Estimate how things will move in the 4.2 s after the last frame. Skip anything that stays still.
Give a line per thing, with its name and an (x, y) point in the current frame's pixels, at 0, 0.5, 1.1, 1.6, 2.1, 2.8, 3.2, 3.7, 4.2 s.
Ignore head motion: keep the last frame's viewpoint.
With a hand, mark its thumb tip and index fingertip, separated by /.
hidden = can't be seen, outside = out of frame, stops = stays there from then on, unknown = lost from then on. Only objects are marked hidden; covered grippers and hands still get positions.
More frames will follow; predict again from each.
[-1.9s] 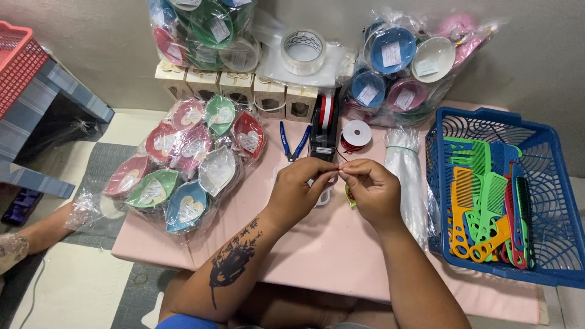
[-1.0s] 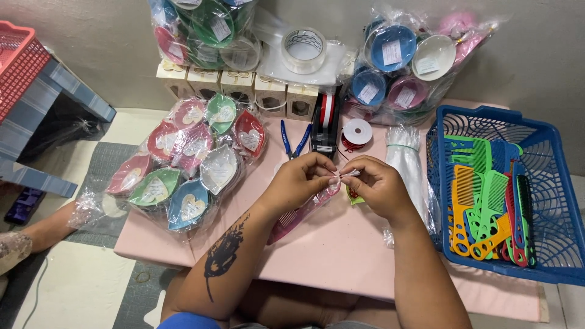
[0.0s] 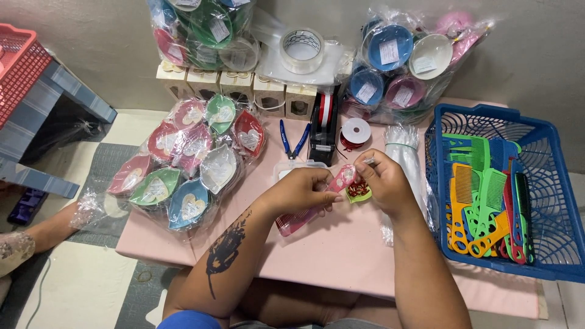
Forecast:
red comb in clear sleeve: (317, 198) (349, 178) (360, 167) (444, 168) (490, 186) (495, 182) stops
left hand: (338, 199)/(333, 195) (337, 200)/(344, 184) (334, 187)/(341, 160) (319, 157)/(322, 137) (322, 171)/(334, 161) (399, 183)/(402, 181) (389, 198)/(388, 193) (389, 205)/(400, 205) (406, 195)/(406, 164)
right hand: (358, 164)/(355, 168) (389, 142)/(385, 147) (413, 151)/(402, 147) (492, 187)/(490, 182) (500, 214)/(526, 196) (401, 233)/(412, 216) (413, 226)/(415, 217) (430, 228)/(433, 218) (404, 241)/(392, 236)

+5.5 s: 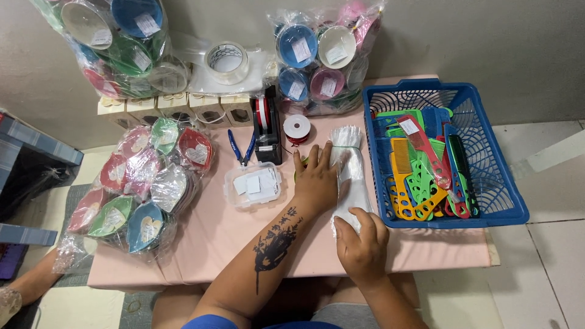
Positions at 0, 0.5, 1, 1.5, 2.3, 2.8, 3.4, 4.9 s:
clear plastic sleeve: hidden hidden hidden hidden (303, 204) (288, 197) (271, 202) (260, 214)
left hand: (349, 181)/(347, 153) (348, 180)/(347, 153) (347, 177)/(346, 151) (333, 168)/(336, 158) (292, 162)/(294, 159) (273, 155)/(283, 152) (271, 167)/(273, 163) (284, 186)/(283, 180)
right hand: (340, 220)/(336, 220) (349, 216)/(347, 214) (333, 223)/(347, 215) (328, 223)/(331, 220) (398, 187)/(397, 197) (400, 163)/(409, 161) (336, 129)/(338, 128) (355, 123)/(349, 121)

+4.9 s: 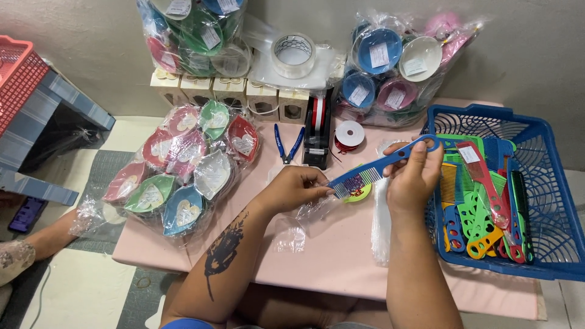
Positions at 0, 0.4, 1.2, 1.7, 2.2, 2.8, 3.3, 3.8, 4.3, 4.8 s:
blue comb: (382, 164) (345, 177) (300, 216) (356, 150) (327, 152) (301, 132) (307, 139) (314, 146) stops
clear plastic sleeve: (300, 219) (302, 218) (300, 216) (364, 149) (336, 151) (310, 127) (317, 133) (326, 142) stops
small white paper label: hidden hidden hidden hidden hidden hidden hidden (407, 135) (377, 144) (369, 137)
left hand: (330, 194)/(330, 188) (333, 189)/(331, 186) (325, 167)/(326, 165) (270, 148)/(313, 140) (290, 144)/(300, 137) (259, 130)/(268, 124) (266, 132)/(275, 126) (265, 133)/(278, 131) stops
right hand: (426, 143)/(418, 140) (368, 149)/(383, 138) (330, 179)/(329, 174) (421, 148)/(423, 148) (381, 146)/(385, 140) (300, 198)/(295, 182) (317, 175)/(314, 173) (418, 143)/(414, 145) (391, 148)/(389, 152) (393, 145)/(384, 139)

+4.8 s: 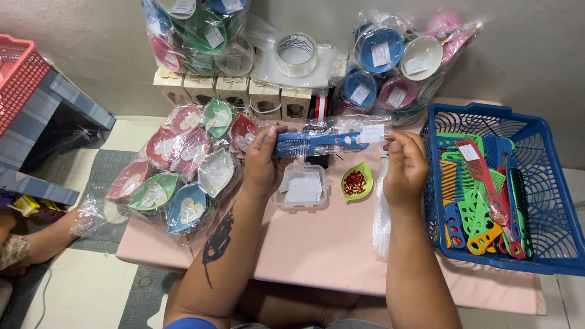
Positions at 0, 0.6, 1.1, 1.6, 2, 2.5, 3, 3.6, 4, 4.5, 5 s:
blue comb: (316, 143) (341, 151) (349, 156) (358, 160) (348, 132) (348, 138) (343, 141) (343, 141) (344, 141) (343, 145) (338, 134)
clear plastic sleeve: (327, 139) (352, 147) (358, 153) (368, 156) (355, 120) (355, 127) (347, 129) (346, 130) (347, 129) (347, 132) (344, 123)
small white paper label: (372, 133) (392, 140) (396, 145) (390, 152) (328, 148) (330, 160) (332, 166) (334, 167) (335, 167) (335, 171) hidden
left hand: (271, 131)/(282, 128) (309, 155)/(311, 143) (315, 163)/(317, 151) (320, 175)/(323, 161) (321, 163)/(320, 151) (322, 161)/(326, 156) (325, 167)/(330, 159) (323, 170)/(329, 159) (324, 171)/(329, 160) (324, 175)/(327, 162) (320, 160)/(321, 150)
right hand: (396, 142)/(386, 136) (407, 141)/(403, 137) (414, 137)/(408, 147) (415, 141)/(409, 140) (383, 147)/(394, 123) (353, 156)/(354, 153) (352, 157)/(350, 153) (354, 156)/(352, 153) (354, 156)/(352, 152) (348, 160)/(346, 156) (350, 155)/(367, 139)

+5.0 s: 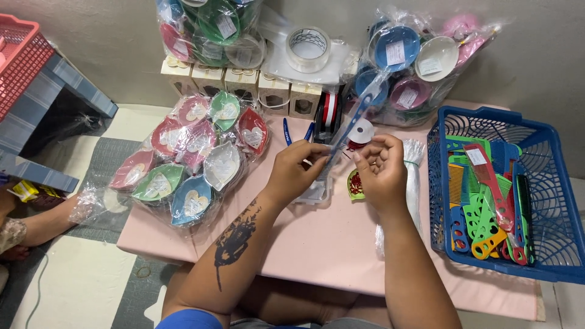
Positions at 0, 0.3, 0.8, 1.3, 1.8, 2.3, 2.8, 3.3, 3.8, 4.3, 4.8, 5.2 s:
blue comb: (347, 133) (360, 148) (333, 161) (313, 147) (320, 150) (314, 152) (311, 157) (314, 154) (313, 149) (311, 148) stops
clear plastic sleeve: (355, 122) (373, 141) (332, 149) (303, 141) (308, 144) (302, 146) (299, 152) (303, 148) (304, 142) (302, 142) stops
left hand: (328, 157)/(329, 148) (331, 164)/(338, 160) (336, 168)/(331, 141) (292, 131)/(304, 125) (265, 125)/(280, 117) (314, 147)/(319, 138) (320, 154)/(330, 145) (296, 138)/(311, 132) (317, 146)/(330, 151) (309, 144)/(331, 142) (291, 134)/(320, 129) (329, 151)/(330, 149)
right hand: (359, 154)/(376, 138) (349, 162)/(345, 148) (351, 170)/(358, 150) (356, 156)/(353, 153) (364, 151)/(357, 149) (363, 149)/(356, 147) (356, 160)/(346, 149) (359, 162)/(350, 152) (355, 166)/(346, 153) (355, 165)/(343, 156) (354, 168)/(342, 159) (350, 171)/(336, 162)

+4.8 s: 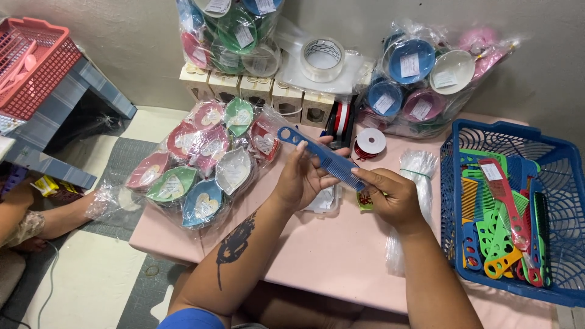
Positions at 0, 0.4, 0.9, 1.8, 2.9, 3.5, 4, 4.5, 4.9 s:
blue comb: (322, 157) (318, 159) (317, 158) (320, 161) (320, 161) (319, 161) (322, 164) (295, 145) (291, 144)
clear plastic sleeve: (313, 151) (309, 152) (307, 153) (310, 157) (310, 157) (309, 158) (312, 159) (284, 143) (279, 145)
left hand: (303, 143)/(331, 138) (340, 160)/(341, 158) (339, 159)/(344, 155) (313, 147)/(320, 147) (348, 168)/(344, 168) (348, 169)/(344, 173) (352, 169)/(342, 181) (312, 142)/(314, 149) (309, 141)/(310, 144)
right hand: (365, 179)/(353, 169) (361, 182)/(347, 172) (376, 185)/(368, 159) (361, 172)/(360, 169) (364, 172)/(363, 168) (366, 175)/(365, 173) (362, 177)/(361, 174) (366, 188)/(362, 177) (352, 158)/(348, 151)

